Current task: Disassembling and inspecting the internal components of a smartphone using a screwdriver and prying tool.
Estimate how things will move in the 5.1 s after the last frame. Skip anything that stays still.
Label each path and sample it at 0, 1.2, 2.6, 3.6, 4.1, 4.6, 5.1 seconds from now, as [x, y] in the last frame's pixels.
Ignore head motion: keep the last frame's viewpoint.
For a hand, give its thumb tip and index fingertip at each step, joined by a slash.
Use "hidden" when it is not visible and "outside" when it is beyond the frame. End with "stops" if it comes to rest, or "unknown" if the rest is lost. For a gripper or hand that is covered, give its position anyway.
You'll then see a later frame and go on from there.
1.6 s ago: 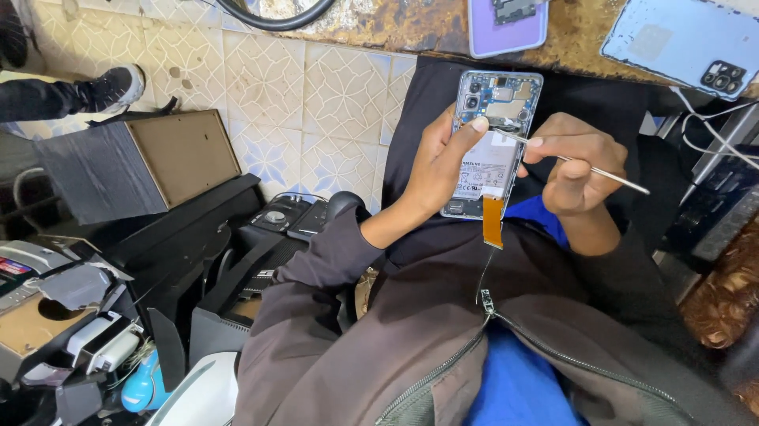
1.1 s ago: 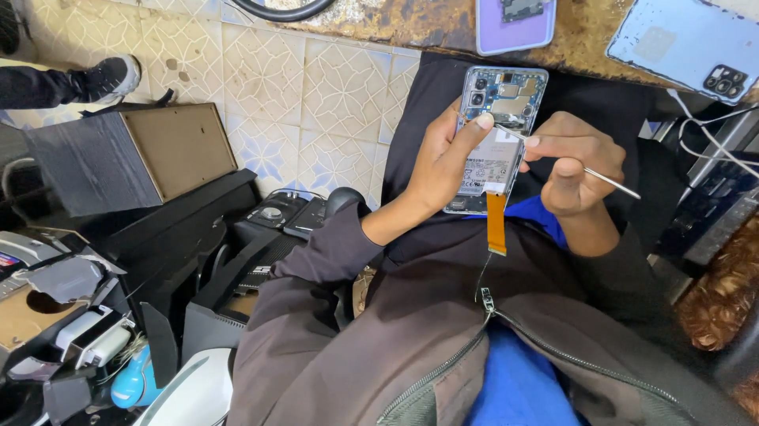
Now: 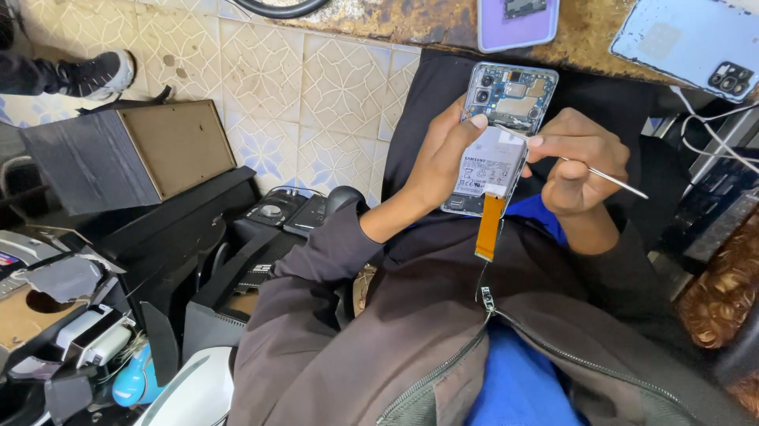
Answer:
long metal tweezers: [569, 161] [567, 159] [557, 165] [546, 183] [571, 160] stops
left hand: [480, 115]/[506, 107] [482, 111]/[508, 94] [479, 121]/[506, 94] [490, 119]/[504, 123] [483, 106]/[496, 112] stops
right hand: [571, 170]/[539, 144] [565, 162]/[532, 143] [551, 170]/[524, 146] [519, 198]/[508, 166] [558, 173]/[539, 140] [553, 148]/[542, 142] [554, 154]/[543, 144]

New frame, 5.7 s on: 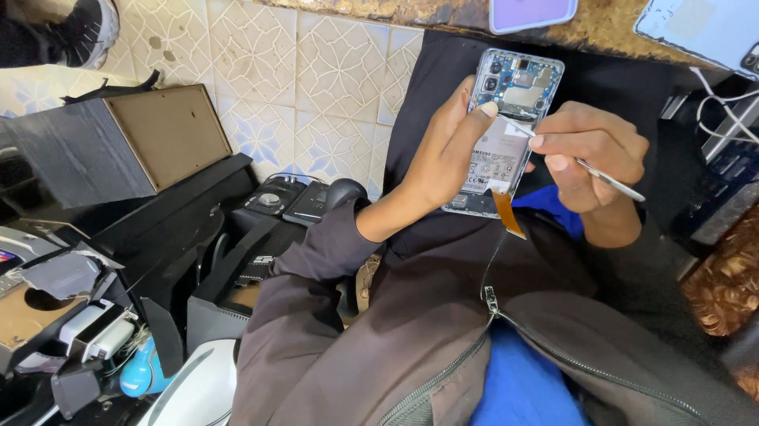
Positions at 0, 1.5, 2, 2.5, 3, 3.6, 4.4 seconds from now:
long metal tweezers: [570, 157] [559, 165] [562, 157] [676, 169] [571, 122] [558, 105] [629, 147]
left hand: [488, 102]/[505, 108] [481, 125]/[510, 98] [489, 122]/[511, 104] [510, 116]/[517, 90] [507, 107]/[520, 87] [520, 127]/[523, 101] [496, 120]/[524, 105]
right hand: [559, 152]/[537, 145] [545, 157]/[525, 152] [545, 150]/[524, 142] [680, 163]/[647, 147] [528, 112]/[548, 97] [530, 109]/[545, 61] [653, 154]/[585, 134]

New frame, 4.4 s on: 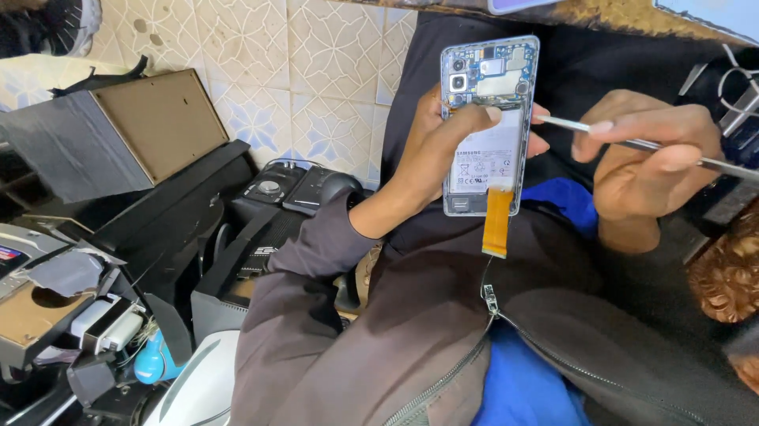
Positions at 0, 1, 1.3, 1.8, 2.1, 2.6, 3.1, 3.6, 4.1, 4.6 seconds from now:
opened smartphone with exposed battery and board: [487, 128] [480, 125] [483, 126] [491, 136] [497, 142] [493, 144] [496, 151] stops
long metal tweezers: [646, 144] [586, 155] [602, 136] [609, 115] [609, 117] [600, 142] [592, 157] [585, 162] [572, 175] [567, 182]
left hand: [496, 114]/[528, 96] [493, 103]/[524, 107] [495, 109]/[520, 106] [494, 118]/[531, 98] [489, 131]/[514, 102] [485, 129]/[503, 97] [495, 136]/[507, 103] [497, 143]/[510, 111] [492, 141]/[504, 112] [484, 118]/[511, 108]
right hand: [673, 154]/[596, 127] [565, 157]/[541, 132] [578, 139]/[547, 125] [604, 117]/[562, 117] [616, 126]/[570, 121] [577, 160]/[554, 136] [561, 171]/[535, 151] [560, 175]/[527, 164] [538, 177]/[510, 167] [552, 191]/[510, 178]

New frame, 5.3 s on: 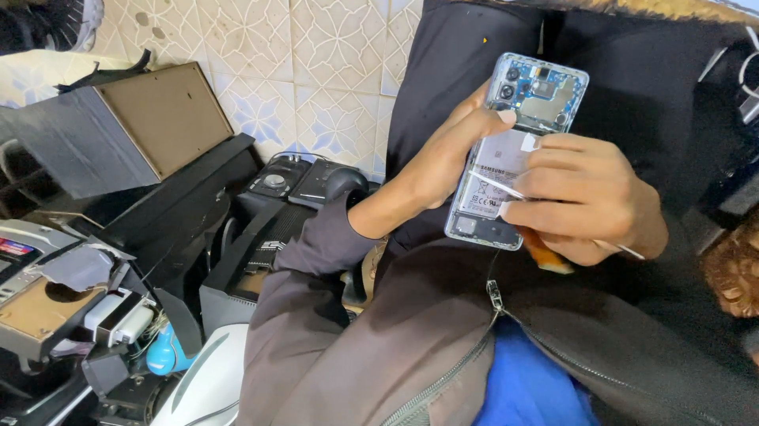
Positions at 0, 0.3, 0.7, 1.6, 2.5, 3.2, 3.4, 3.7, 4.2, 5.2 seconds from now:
long metal tweezers: [557, 214] [589, 193] [588, 190] [578, 187] [574, 178] [589, 172] [593, 158] [614, 145] [615, 120] [597, 108]
left hand: [510, 114]/[533, 103] [504, 121]/[532, 102] [505, 114]/[545, 114] [491, 105]/[548, 123] [490, 102]/[543, 137] [491, 103]/[559, 139] [492, 102]/[566, 128] [495, 104]/[548, 155] [501, 98]/[553, 157] [507, 110]/[558, 140]
right hand: [542, 231]/[511, 212] [568, 204]/[541, 185] [572, 209]/[545, 184] [551, 182]/[531, 184] [549, 183]/[520, 176] [556, 163]/[523, 164] [556, 154]/[526, 150] [560, 131]/[533, 130] [577, 117]/[552, 115] [524, 124]/[553, 60]

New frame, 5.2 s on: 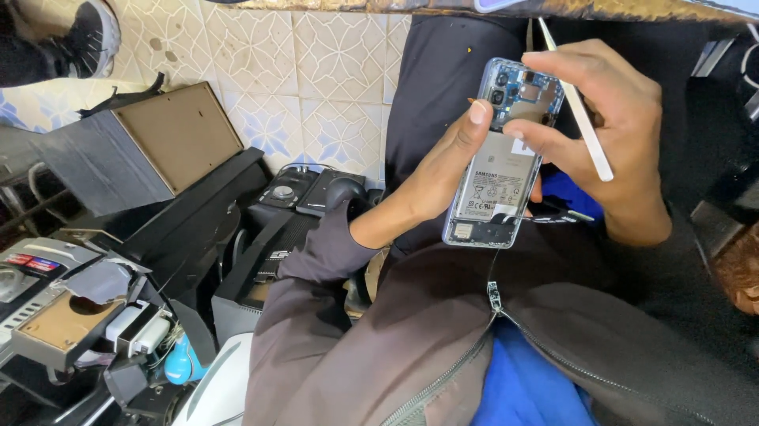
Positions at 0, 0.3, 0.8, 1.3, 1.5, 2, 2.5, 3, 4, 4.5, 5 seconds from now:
opened smartphone with exposed battery and board: [502, 154] [502, 155] [502, 148] [505, 146] [506, 145] [498, 143] [489, 127] [496, 131] [493, 135] [493, 138] [498, 129]
long metal tweezers: [575, 102] [572, 101] [578, 93] [579, 90] [576, 90] [564, 87] [594, 94] [542, 118] [534, 122] [538, 117] [567, 98]
left hand: [480, 109]/[540, 136] [500, 114]/[538, 123] [506, 118]/[521, 112] [507, 116]/[524, 112] [507, 116]/[523, 113] [499, 108]/[516, 108] [460, 82]/[516, 73] [471, 94]/[516, 74] [479, 89]/[509, 112] [484, 90]/[513, 111] [516, 116]/[526, 81]
right hand: [504, 122]/[528, 57] [506, 118]/[527, 57] [541, 98]/[526, 53] [525, 128]/[526, 53] [522, 120]/[523, 52] [515, 105]/[515, 46] [536, 102]/[549, 61] [504, 97]/[509, 98] [503, 100]/[506, 107] [508, 98]/[509, 104] [521, 90]/[520, 81]

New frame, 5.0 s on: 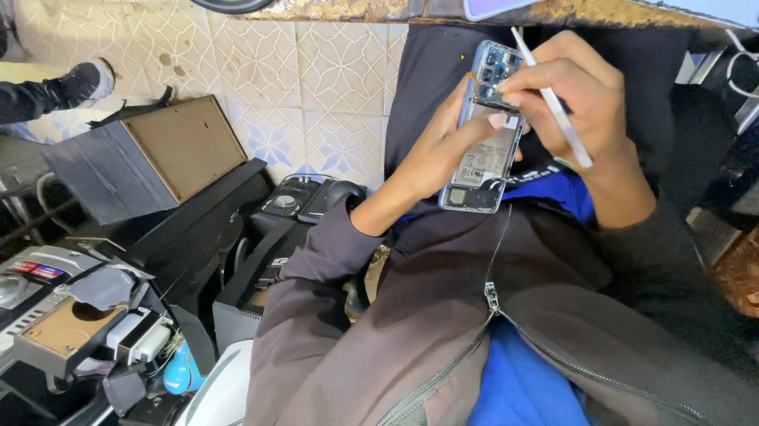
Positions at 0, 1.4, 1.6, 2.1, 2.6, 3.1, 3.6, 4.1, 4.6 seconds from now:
opened smartphone with exposed battery and board: [487, 128] [481, 121] [482, 120] [476, 118] [478, 115] [478, 115] [479, 117] [478, 117] [475, 112]
long metal tweezers: [550, 97] [552, 105] [574, 81] [614, 101] [591, 132] [590, 122] [587, 109] [582, 112] [559, 139]
left hand: [503, 114]/[513, 83] [487, 112]/[498, 86] [485, 103]/[499, 80] [488, 94]/[507, 95] [486, 94]/[494, 80] [486, 97]/[497, 79] [487, 94]/[498, 82] [484, 90]/[493, 93] [483, 92]/[488, 89]
right hand: [507, 91]/[506, 83] [512, 88]/[519, 83] [511, 109]/[534, 61] [571, 99]/[556, 72] [528, 127]/[536, 108] [533, 118]/[531, 110] [534, 116]/[531, 102] [527, 111]/[524, 99] [510, 117]/[510, 118]

